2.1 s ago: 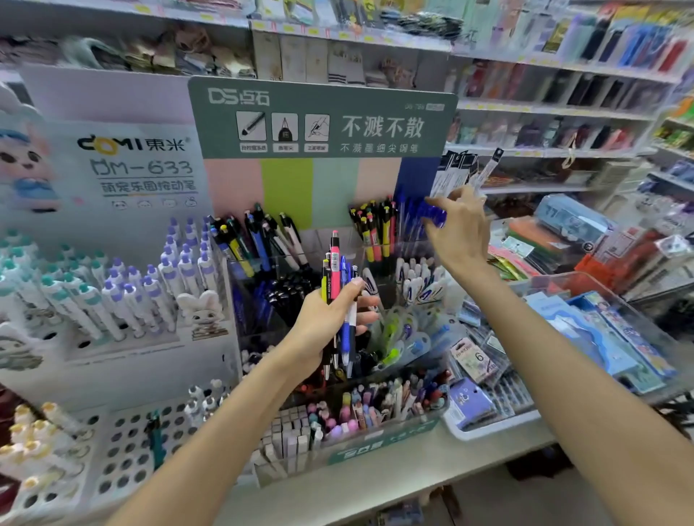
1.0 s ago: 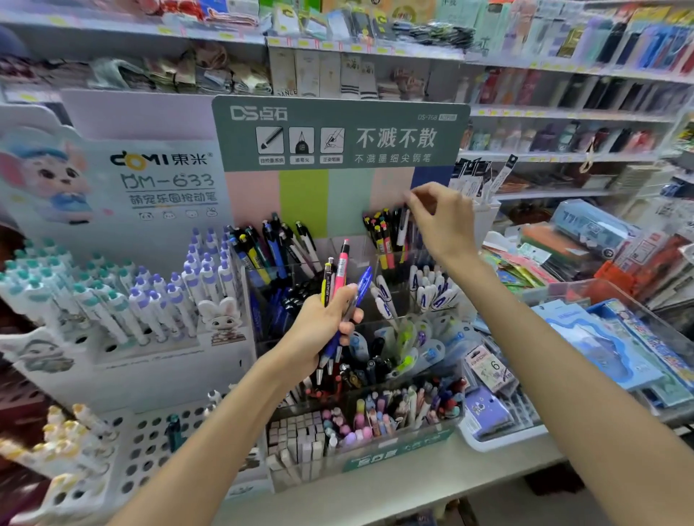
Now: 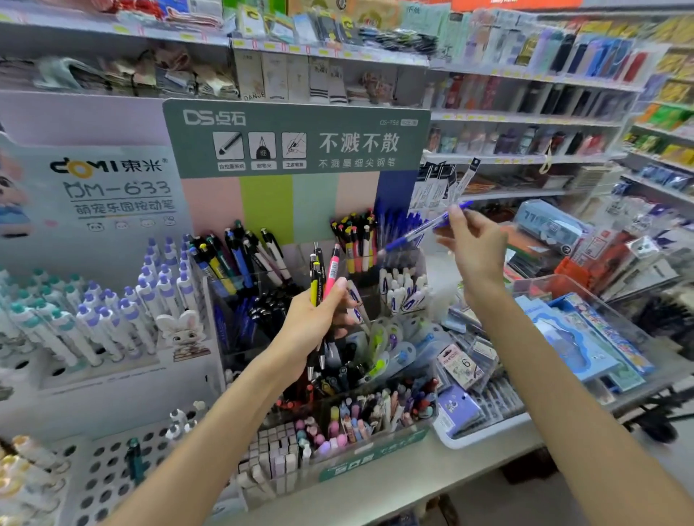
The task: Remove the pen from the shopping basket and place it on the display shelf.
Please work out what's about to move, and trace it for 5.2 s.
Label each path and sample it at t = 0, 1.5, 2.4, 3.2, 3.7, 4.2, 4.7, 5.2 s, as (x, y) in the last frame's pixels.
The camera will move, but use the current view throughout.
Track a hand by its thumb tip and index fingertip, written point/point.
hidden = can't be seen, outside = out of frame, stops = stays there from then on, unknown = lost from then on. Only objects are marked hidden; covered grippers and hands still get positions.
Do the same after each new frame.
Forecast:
bunch of assorted pens: (323, 304) (226, 302) (227, 311) (223, 324) hidden hidden hidden hidden
pink and black pen: (331, 282) (299, 218) hidden hidden hidden hidden hidden hidden
yellow and black pen: (314, 295) (213, 285) (281, 247) (271, 254) (268, 249) (268, 249) hidden hidden
white and black pen: hidden (224, 279) (231, 287) (225, 303) (301, 213) hidden hidden hidden
yellow and black pen: hidden hidden (216, 295) (215, 303) (214, 308) (212, 249) (277, 258) hidden
left hand: (345, 277)/(353, 294) (242, 260)/(264, 260) (248, 273)/(272, 275) (227, 270)/(239, 291) (187, 257)/(236, 261) (209, 225)/(183, 213) (275, 240)/(262, 220) (313, 278)/(311, 249)
right hand: (453, 208)/(440, 216) (308, 195)/(313, 189) (292, 219)/(286, 214) (263, 230)/(269, 231) (309, 182)/(311, 179) (283, 253)/(282, 242) (328, 281)/(320, 268) (373, 337)/(366, 325)

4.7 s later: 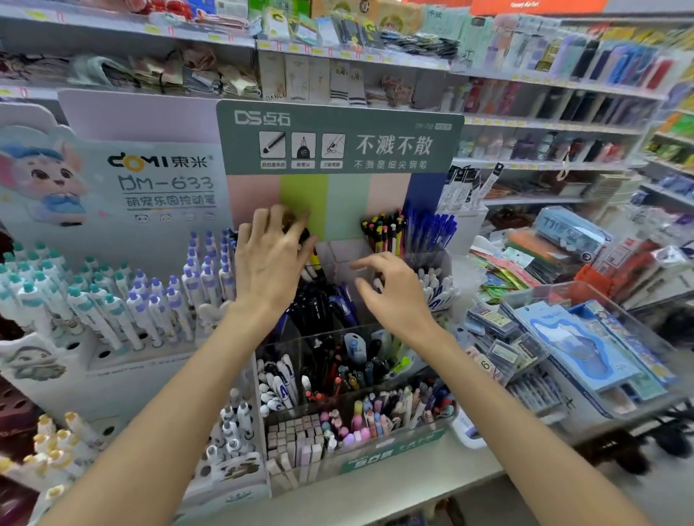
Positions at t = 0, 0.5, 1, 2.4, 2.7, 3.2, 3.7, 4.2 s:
left hand: (309, 236)/(297, 217) (346, 275)/(344, 246) (582, 497)/(587, 469) outside outside outside outside outside
right hand: (359, 278)/(351, 265) (402, 334)/(395, 322) outside outside outside outside outside outside

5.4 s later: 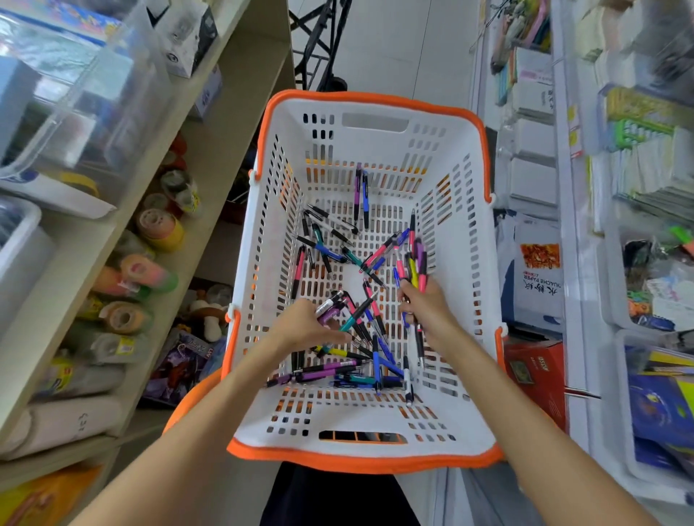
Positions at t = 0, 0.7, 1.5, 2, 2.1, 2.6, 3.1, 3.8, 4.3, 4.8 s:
bunch of mixed click pens: (329, 312) (296, 303) (316, 305) (341, 333) (344, 328) (317, 316) (324, 314) (334, 335) (319, 320) (317, 315)
bunch of pink, yellow and purple pens: (414, 287) (393, 308) (369, 316) (387, 299) (386, 295) (400, 292) (369, 310) (372, 325) (407, 307) (344, 300)
yellow and black pen: (414, 282) (391, 303) (366, 305) (391, 283) (384, 284) (397, 289) (367, 299) (344, 306) (329, 310) (323, 308)
left hand: (351, 336)/(331, 339) (334, 277)/(322, 284) (343, 274)/(345, 301) (370, 309)/(373, 340) (376, 311)/(370, 338) (335, 295)/(346, 295) (347, 285)/(356, 289) (362, 316)/(367, 333) (328, 292)/(338, 308) (331, 276)/(341, 304)
right hand: (401, 283)/(400, 279) (364, 308)/(361, 307) (348, 308)/(335, 316) (372, 278)/(357, 293) (367, 275)/(349, 284) (386, 275)/(371, 269) (354, 304)/(345, 319) (347, 324)/(368, 365) (387, 284)/(365, 277) (333, 294)/(331, 320)

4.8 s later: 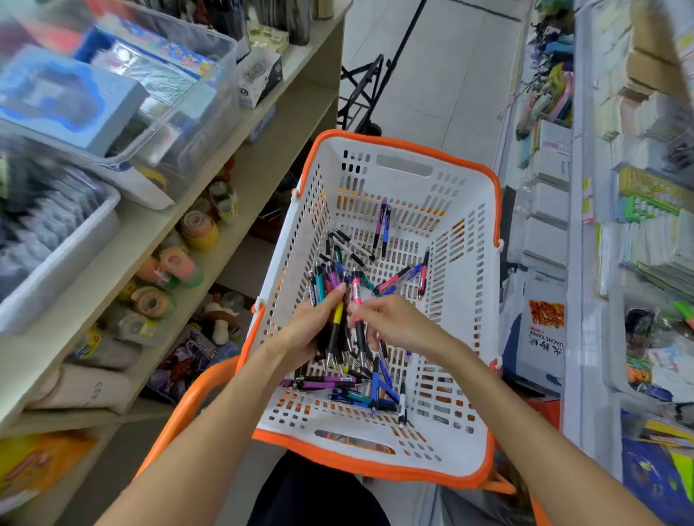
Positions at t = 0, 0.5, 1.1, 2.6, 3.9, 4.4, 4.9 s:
bunch of mixed click pens: (332, 320) (195, 344) outside hidden hidden hidden hidden
teal and black pen: (320, 291) (176, 315) outside hidden hidden hidden hidden
left hand: (349, 287)/(354, 314) (213, 298)/(233, 315) outside unknown
right hand: (350, 302)/(344, 325) (200, 338)/(243, 350) outside unknown

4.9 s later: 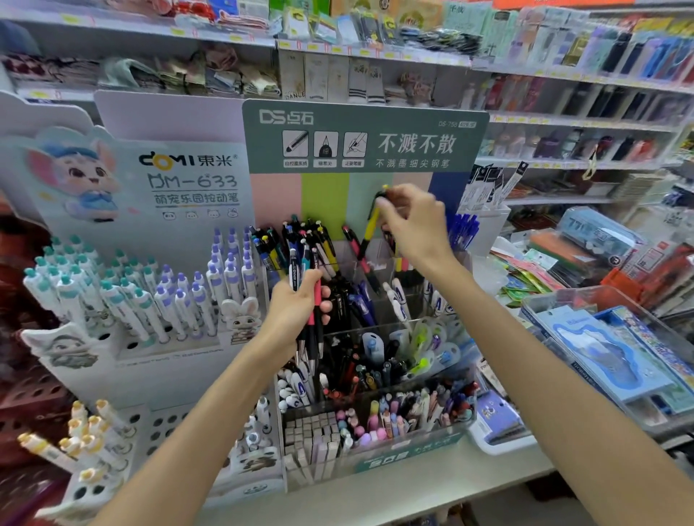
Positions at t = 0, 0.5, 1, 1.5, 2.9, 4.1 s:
bunch of mixed click pens: (307, 298) (315, 299) (328, 305) (310, 296) (337, 295) (308, 298)
yellow and black pen: (372, 224) (356, 252) (357, 252) (358, 252) hidden hidden
pink and black pen: (317, 298) (327, 297) (342, 295) (398, 194) (374, 236) hidden
pink and black pen: hidden hidden hidden hidden (350, 295) (362, 237)
teal and black pen: (305, 267) (317, 267) (337, 268) hidden (345, 268) (316, 293)
white and black pen: hidden hidden hidden hidden (330, 270) (301, 272)
left hand: (320, 270)/(330, 280) (331, 265)/(339, 270) (349, 262)/(362, 271) (323, 261)/(338, 272) (351, 250)/(364, 250) (323, 261)/(342, 266)
right hand: (380, 200)/(382, 197) (346, 230)/(358, 217) (345, 254)/(345, 262) (415, 169)/(414, 163) (356, 265)/(352, 267) (361, 219)/(362, 205)

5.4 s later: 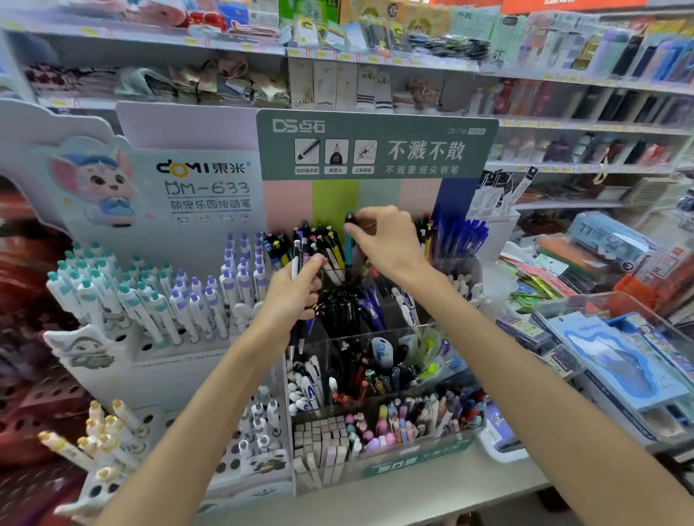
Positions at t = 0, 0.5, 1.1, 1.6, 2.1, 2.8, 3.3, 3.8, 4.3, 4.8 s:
teal and black pen: (349, 247) (333, 267) (333, 267) hidden hidden hidden hidden hidden hidden hidden
purple and black pen: hidden (309, 274) (421, 248) (447, 250) (427, 217) (376, 250) hidden hidden hidden hidden
white and black pen: (295, 269) (300, 269) (348, 217) hidden hidden hidden hidden hidden hidden hidden
left hand: (320, 255)/(329, 263) (305, 261)/(309, 275) (348, 203)/(341, 177) (343, 247)/(340, 236) (376, 255)/(367, 242) (367, 237)/(359, 233) (431, 281)/(430, 270) outside outside outside
right hand: (344, 225)/(348, 224) (327, 221)/(329, 226) (451, 205)/(430, 217) (477, 215)/(457, 220) (453, 194)/(442, 192) (379, 230)/(367, 224) (455, 297)/(445, 288) outside outside outside

